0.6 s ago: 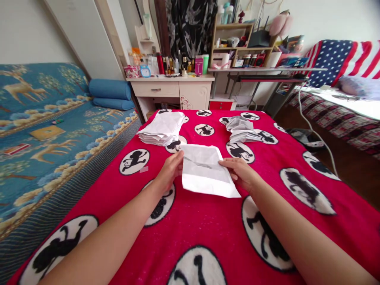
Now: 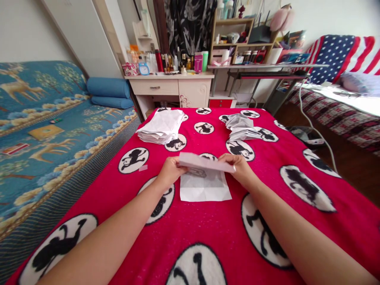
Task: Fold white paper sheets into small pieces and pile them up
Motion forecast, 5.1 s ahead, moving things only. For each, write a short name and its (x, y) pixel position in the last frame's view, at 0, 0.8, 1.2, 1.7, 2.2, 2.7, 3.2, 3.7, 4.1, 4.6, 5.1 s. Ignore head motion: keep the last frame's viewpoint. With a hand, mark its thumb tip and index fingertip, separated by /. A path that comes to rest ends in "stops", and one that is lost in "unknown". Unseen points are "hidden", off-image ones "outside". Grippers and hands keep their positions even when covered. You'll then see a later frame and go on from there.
white paper sheet: (205, 174) (204, 181) (208, 182) (208, 181) (207, 179) (205, 182) (204, 180) (198, 174) (201, 177) (203, 180) (202, 182)
left hand: (194, 169)/(192, 164) (198, 180)/(205, 170) (209, 194)/(212, 169) (208, 193)/(212, 170) (207, 188)/(211, 171) (202, 179)/(207, 171) (199, 176)/(202, 161) (188, 160)/(184, 152) (190, 168)/(189, 156) (196, 177)/(197, 176) (194, 177)/(199, 169)

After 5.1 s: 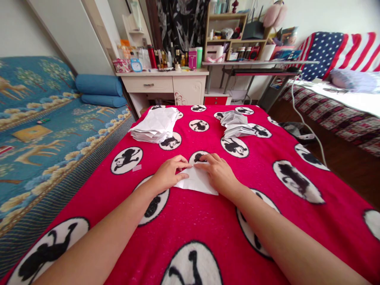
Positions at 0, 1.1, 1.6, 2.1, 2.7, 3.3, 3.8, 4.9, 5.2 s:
white paper sheet: (197, 180) (194, 178) (197, 180) (197, 180) (195, 178) (191, 153) (190, 154) (197, 170) (198, 166)
left hand: (188, 175)/(194, 167) (188, 178)/(197, 171) (191, 184)/(195, 174) (192, 174)/(189, 175) (190, 176)/(188, 170) (196, 165)/(192, 160) (194, 164)/(192, 162) (186, 182)/(191, 176) (194, 174)/(193, 175)
right hand: (206, 169)/(194, 165) (201, 196)/(199, 179) (205, 178)/(206, 180) (203, 176)/(207, 178) (203, 173)/(208, 174) (192, 169)/(196, 166) (194, 167)/(197, 166) (211, 178)/(206, 174) (206, 170)/(206, 172)

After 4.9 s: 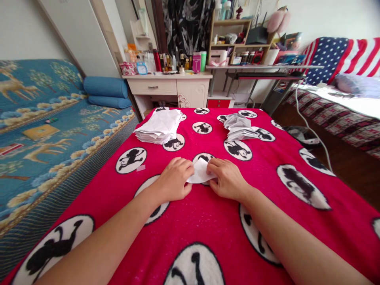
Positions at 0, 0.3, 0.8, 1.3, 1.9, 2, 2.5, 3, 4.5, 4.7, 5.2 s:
white paper sheet: (200, 172) (201, 168) (200, 168) (199, 166) (192, 164) (191, 164) (194, 170) (201, 171) (197, 173) (198, 173) (201, 169)
left hand: (189, 183)/(194, 177) (197, 175)/(196, 177) (187, 170)/(189, 167) (183, 167)/(191, 170) (194, 166)/(192, 157) (191, 162)/(190, 161) (195, 166)/(194, 165) (201, 172)/(197, 173) (190, 171)/(189, 170) (188, 169)/(188, 166) (188, 169)/(198, 173)
right hand: (214, 180)/(209, 176) (210, 172)/(209, 174) (212, 171)/(213, 164) (209, 168)/(213, 167) (199, 172)/(198, 167) (198, 175)/(196, 170) (200, 165)/(199, 169) (200, 171)/(204, 174) (204, 172)/(199, 170) (207, 169)/(204, 167) (206, 166)/(210, 172)

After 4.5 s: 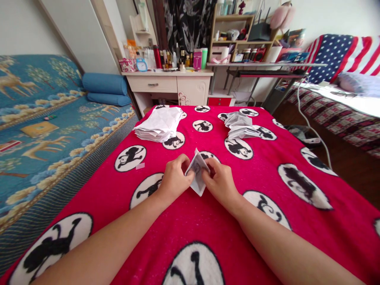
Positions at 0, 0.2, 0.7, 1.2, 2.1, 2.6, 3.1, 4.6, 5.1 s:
white paper sheet: (198, 172) (198, 172) (202, 168) (201, 168) (200, 176) (200, 180) (199, 182) (192, 165) (198, 168)
left hand: (190, 169)/(190, 168) (188, 168)/(188, 165) (188, 168)/(199, 171) (198, 166)/(196, 169) (200, 171)/(197, 165) (197, 170)/(197, 171) (194, 168)/(194, 170) (194, 161)/(193, 160) (199, 168)/(198, 159)
right hand: (205, 171)/(200, 169) (207, 168)/(205, 166) (207, 164)/(211, 171) (206, 163)/(209, 169) (202, 168)/(204, 160) (200, 166)/(202, 162) (199, 171)/(201, 163) (203, 162)/(202, 163) (206, 162)/(207, 156)

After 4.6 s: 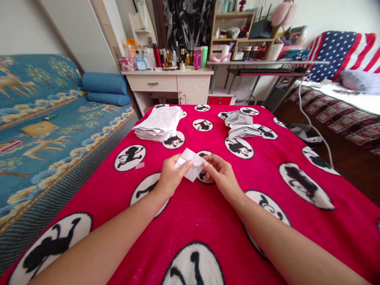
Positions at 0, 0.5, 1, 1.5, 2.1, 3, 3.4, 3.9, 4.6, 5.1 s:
white paper sheet: (192, 165) (197, 167) (200, 171) (199, 173) (198, 176) (202, 177) (200, 177) (199, 173) (197, 174) (197, 177)
left hand: (194, 160)/(192, 159) (198, 167)/(197, 158) (199, 173)/(198, 157) (194, 165)/(196, 161) (193, 164)/(193, 163) (199, 171)/(202, 168) (197, 167)/(198, 161) (198, 170)/(196, 161) (193, 174)/(194, 159) (193, 173)/(194, 175)
right hand: (203, 162)/(202, 162) (206, 161)/(207, 156) (204, 162)/(205, 164) (201, 163)/(204, 165) (198, 165)/(203, 168) (202, 164)/(204, 170) (202, 162)/(204, 170) (203, 164)/(205, 160) (201, 172)/(201, 161) (199, 174)/(199, 173)

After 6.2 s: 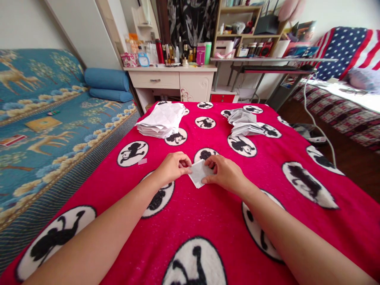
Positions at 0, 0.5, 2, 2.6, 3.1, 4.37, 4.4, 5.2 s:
white paper sheet: (199, 173) (200, 172) (205, 164) (205, 171) (202, 175) (202, 184) (202, 184) (203, 170)
left hand: (192, 171)/(191, 168) (192, 171)/(192, 163) (205, 168)/(204, 164) (199, 171)/(200, 162) (198, 169)/(199, 164) (200, 187)/(199, 181) (200, 187)/(199, 179) (200, 164)/(199, 164)
right hand: (204, 181)/(206, 166) (207, 177)/(215, 174) (207, 164)/(207, 161) (208, 169)/(207, 165) (204, 174)/(209, 175) (210, 187)/(205, 179) (210, 188)/(204, 178) (201, 161)/(208, 168)

